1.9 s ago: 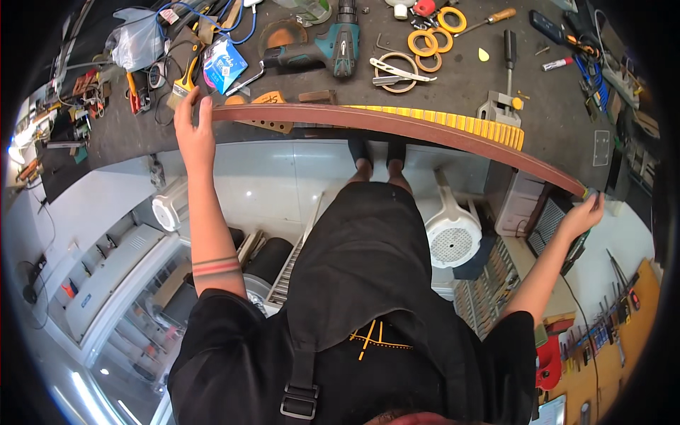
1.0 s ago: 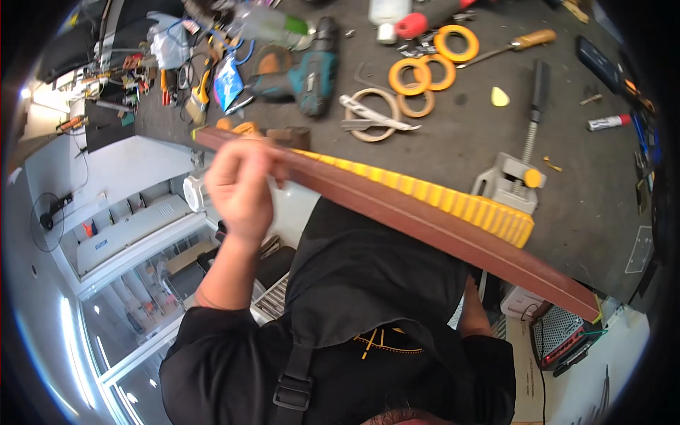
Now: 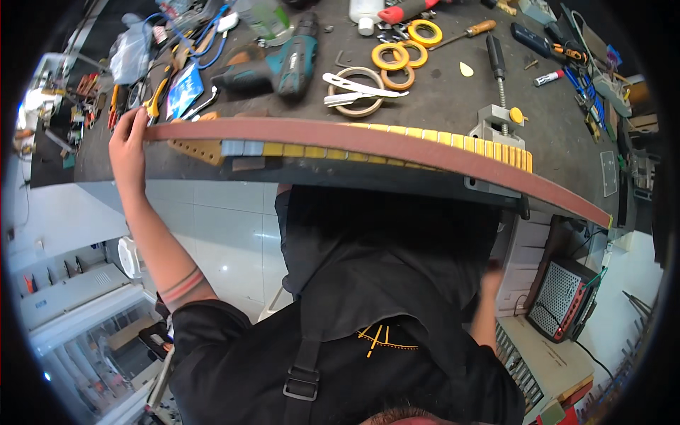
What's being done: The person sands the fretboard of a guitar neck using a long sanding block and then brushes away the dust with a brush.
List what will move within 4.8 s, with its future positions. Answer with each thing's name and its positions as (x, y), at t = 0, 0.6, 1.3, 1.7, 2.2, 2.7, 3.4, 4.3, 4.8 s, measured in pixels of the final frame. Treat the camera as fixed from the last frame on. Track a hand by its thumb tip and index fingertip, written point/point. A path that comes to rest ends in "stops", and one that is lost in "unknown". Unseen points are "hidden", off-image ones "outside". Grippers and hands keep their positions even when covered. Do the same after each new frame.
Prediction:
long reddish-brown sanding beam: (388, 143) (362, 125) (442, 140) (390, 123) (407, 135) (418, 139) (291, 139) (294, 167) (313, 144)
left hand: (141, 110)/(143, 108) (151, 125)/(153, 106) (206, 114)/(217, 102) (170, 125)/(178, 117) (185, 127)/(191, 119) (191, 126)/(200, 121) (125, 153)/(126, 147) (122, 165)/(123, 159) (130, 148)/(133, 141)
right hand: (491, 266)/(493, 262) (609, 180)/(608, 168) (633, 205)/(634, 192) (623, 195)/(623, 183) (628, 203)/(627, 191) (628, 207)/(629, 193) (600, 174)/(598, 154) (595, 186)/(592, 167) (603, 180)/(599, 162)

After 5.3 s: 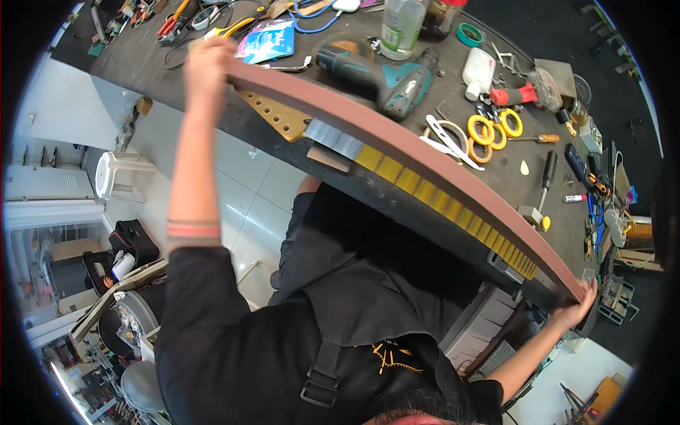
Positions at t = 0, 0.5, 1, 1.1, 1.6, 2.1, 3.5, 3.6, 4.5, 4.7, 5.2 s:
long reddish-brown sanding beam: (430, 157) (459, 174) (477, 198) (462, 175) (446, 149) (437, 158) (417, 136) (413, 144) (415, 144) (471, 171) (462, 169)
left hand: (224, 54)/(233, 50) (271, 57)/(281, 58) (293, 61)/(305, 64) (267, 53)/(277, 57) (234, 42)/(243, 44) (223, 47)/(233, 46) (218, 42)/(228, 40) (193, 49)/(203, 46) (190, 49)/(199, 42) (290, 52)/(305, 51) (278, 50)/(290, 57)
right hand: (588, 291)/(591, 278) (593, 307)/(596, 296) (594, 315)/(597, 305) (592, 307)/(594, 297) (591, 292)/(592, 282) (588, 297)/(583, 286) (587, 285)/(587, 273) (584, 280)/(584, 268) (588, 273)/(584, 265) (596, 307)/(594, 299) (592, 311)/(590, 304)

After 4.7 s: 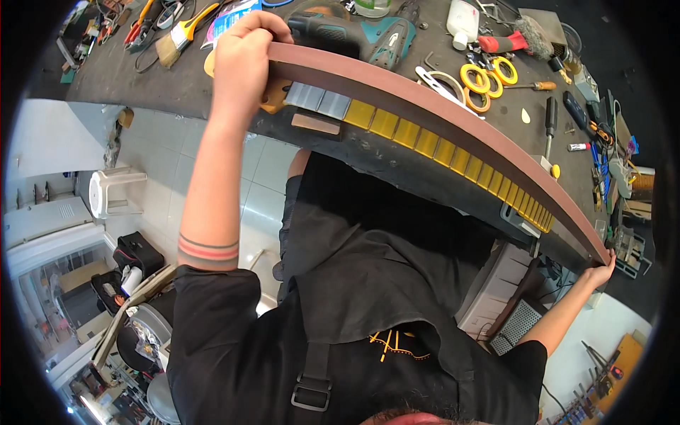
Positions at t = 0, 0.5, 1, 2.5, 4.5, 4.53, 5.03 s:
long reddish-brown sanding beam: (462, 120) (452, 120) (432, 111) (432, 99) (371, 121) (376, 122) (381, 144)
left hand: (244, 33)/(260, 29) (232, 34)/(245, 38) (194, 39)/(207, 38) (177, 36)/(186, 34) (155, 63)/(162, 58) (153, 66)/(158, 60) (153, 72)/(159, 67)
right hand: (612, 251)/(609, 243) (608, 256)/(605, 248) (603, 245)/(599, 237) (615, 227)/(611, 222) (597, 238)/(589, 233) (596, 238)/(587, 235) (597, 252)/(587, 253)

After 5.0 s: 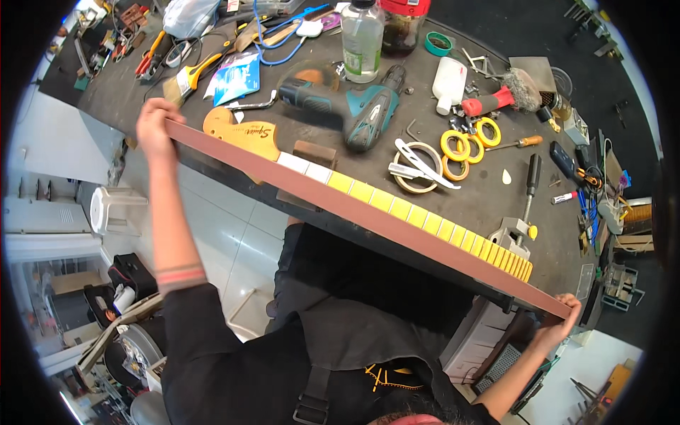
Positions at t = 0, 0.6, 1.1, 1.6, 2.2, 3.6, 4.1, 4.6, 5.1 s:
long reddish-brown sanding beam: (367, 217) (450, 207) (445, 204) (424, 195) (367, 207) (378, 200) (420, 188) (446, 203) (449, 193)
left hand: (171, 110)/(176, 107) (259, 98)/(270, 96) (250, 98)/(263, 96) (216, 97)/(228, 94) (157, 105)/(165, 100) (173, 98)/(183, 94) (220, 91)/(232, 91) (250, 96)/(263, 98) (250, 89)/(261, 92)
right hand: (581, 306)/(570, 307) (597, 313)/(591, 308) (594, 313)/(588, 307) (591, 310)/(585, 302) (580, 303)/(569, 298) (583, 300)/(575, 296) (595, 305)/(589, 296) (597, 314)/(594, 304) (597, 309)/(594, 298)

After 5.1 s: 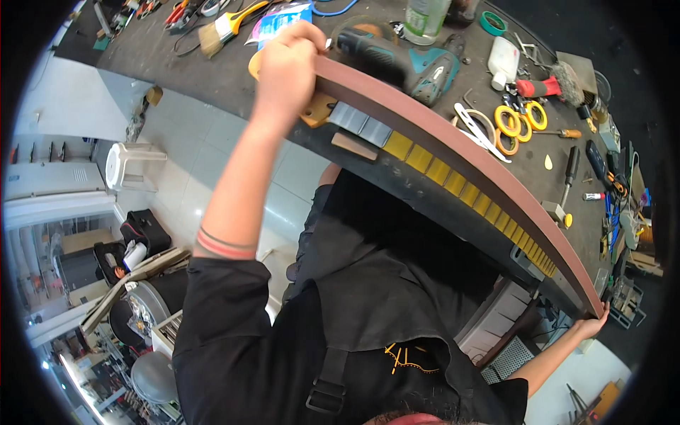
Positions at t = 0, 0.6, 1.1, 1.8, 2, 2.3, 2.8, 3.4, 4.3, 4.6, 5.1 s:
long reddish-brown sanding beam: (487, 164) (400, 164) (387, 197) (425, 231) (387, 223) (412, 192) (412, 170) (440, 152) (445, 155) (401, 200) (471, 150)
left hand: (289, 39)/(301, 42) (183, 62)/(193, 58) (189, 65)/(196, 60) (231, 69)/(241, 66) (172, 61)/(178, 56) (197, 49)/(206, 45) (180, 46)/(188, 43) (223, 38)/(230, 39) (225, 43)/(234, 44) (180, 66)/(188, 63) (279, 17)/(289, 13)
right hand: (607, 307)/(606, 295) (595, 295)/(593, 278) (591, 306)/(586, 293) (597, 316)/(593, 309) (591, 299)/(580, 294) (601, 293)/(593, 286) (600, 275)/(593, 268) (600, 287)/(597, 278) (600, 294)/(594, 286) (588, 305)/(580, 297) (620, 279)/(616, 268)

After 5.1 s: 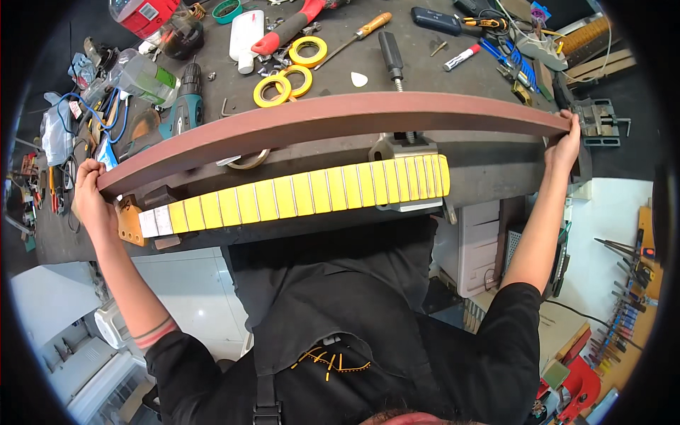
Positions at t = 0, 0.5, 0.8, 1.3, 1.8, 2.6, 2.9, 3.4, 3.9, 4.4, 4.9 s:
long reddish-brown sanding beam: (331, 115) (323, 117) (326, 117) (333, 94) (305, 88) (282, 91) stops
left hand: (94, 169)/(97, 161) (95, 158)/(100, 154) (92, 158)/(97, 155) (165, 185)/(163, 174) (342, 223)/(349, 191) (258, 277)/(256, 257) (252, 277)/(252, 259) (249, 279)/(249, 262) stops
right hand: (577, 119)/(564, 111) (550, 94)/(537, 86) (547, 95)/(533, 88) (550, 92)/(533, 86) (553, 94)/(534, 83) (526, 146)/(538, 137) (521, 166)/(516, 154) (524, 167)/(517, 159) (527, 169)/(520, 161) stops

